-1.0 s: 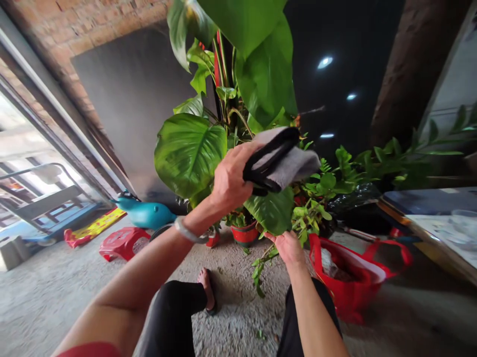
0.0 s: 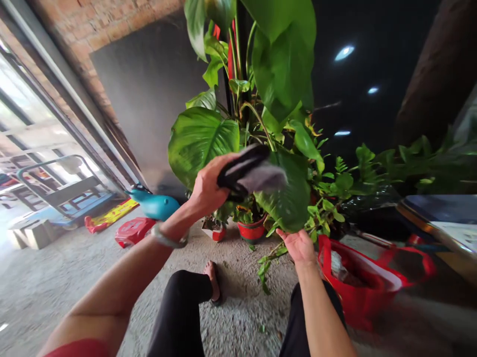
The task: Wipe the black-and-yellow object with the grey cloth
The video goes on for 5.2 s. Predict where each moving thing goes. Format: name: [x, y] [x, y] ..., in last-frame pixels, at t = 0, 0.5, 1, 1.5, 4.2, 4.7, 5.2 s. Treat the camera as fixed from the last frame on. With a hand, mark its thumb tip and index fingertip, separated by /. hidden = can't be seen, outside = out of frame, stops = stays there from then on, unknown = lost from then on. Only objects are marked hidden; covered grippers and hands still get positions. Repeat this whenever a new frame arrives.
grey cloth with black trim: [252, 174] [242, 183] [214, 209] [209, 217] [331, 224] [326, 225] [306, 235]
left hand: [229, 192]/[246, 168] [217, 198]/[232, 172] [194, 218]/[208, 196] [191, 221]/[204, 201] [294, 236]/[316, 216] [291, 233]/[316, 214] [276, 236]/[300, 221]
right hand: [295, 224]/[295, 218] [289, 225]/[286, 224] [259, 222]/[256, 221] [226, 215]/[232, 217] [309, 237]/[311, 240] [313, 233]/[309, 238] [315, 234]/[310, 236]

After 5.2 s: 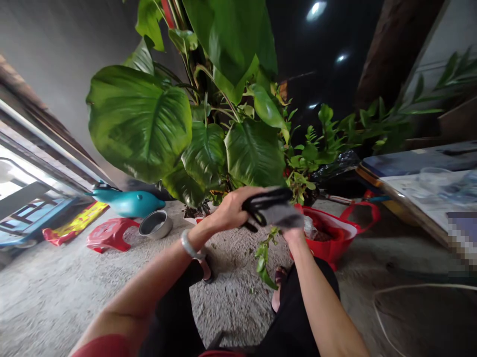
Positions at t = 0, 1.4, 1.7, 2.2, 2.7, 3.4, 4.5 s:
grey cloth with black trim: [274, 209] [273, 242] [277, 205] [264, 229] [270, 256] [260, 216] [247, 272]
left hand: [247, 215]/[269, 197] [256, 233]/[278, 230] [252, 208]/[276, 193] [240, 218]/[266, 210] [253, 242]/[274, 236] [237, 211]/[264, 200] [230, 258]/[252, 255]

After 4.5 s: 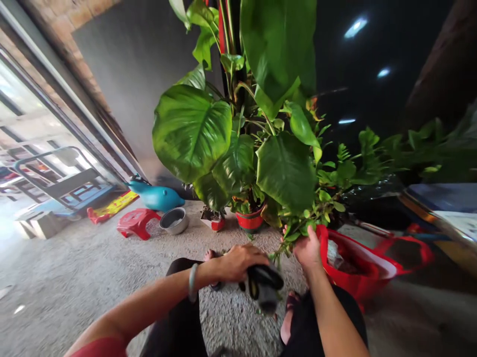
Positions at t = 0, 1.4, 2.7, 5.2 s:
grey cloth with black trim: [263, 286] [244, 237] [281, 228] [251, 287]
left hand: [247, 266]/[271, 269] [225, 233]/[246, 223] [254, 219]/[280, 212] [234, 281]/[253, 273]
right hand: [306, 223]/[298, 222] [295, 227]/[291, 227] unknown

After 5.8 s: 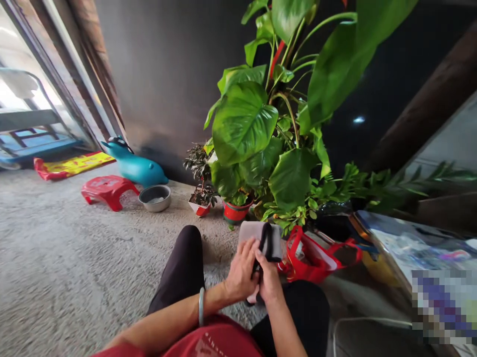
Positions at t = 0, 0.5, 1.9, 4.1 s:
grey cloth with black trim: [261, 242] [333, 175] [226, 212] hidden
left hand: [255, 275]/[263, 243] [219, 207]/[213, 200] [226, 199]/[225, 205] [213, 184]/[213, 184]
right hand: [253, 249]/[251, 247] [299, 179]/[315, 178] [235, 212]/[234, 203] unknown

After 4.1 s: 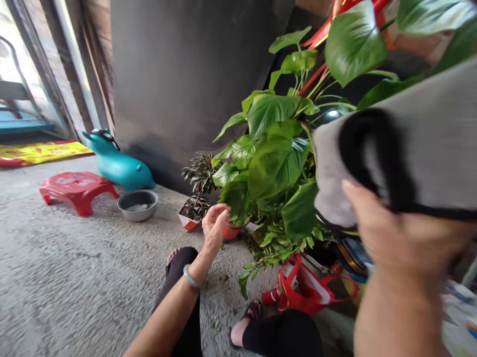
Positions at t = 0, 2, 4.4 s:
left hand: [228, 209]/[226, 206] [256, 206]/[253, 215] [228, 239]/[225, 238]

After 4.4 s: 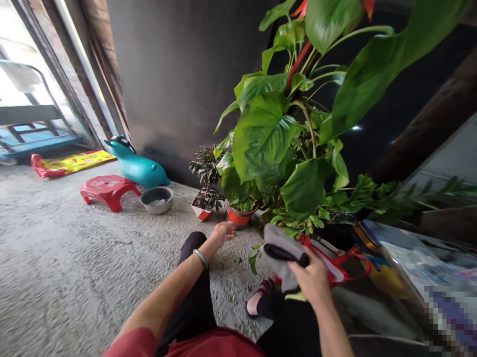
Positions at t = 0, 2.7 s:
left hand: [233, 222]/[231, 221] [242, 202]/[238, 205]

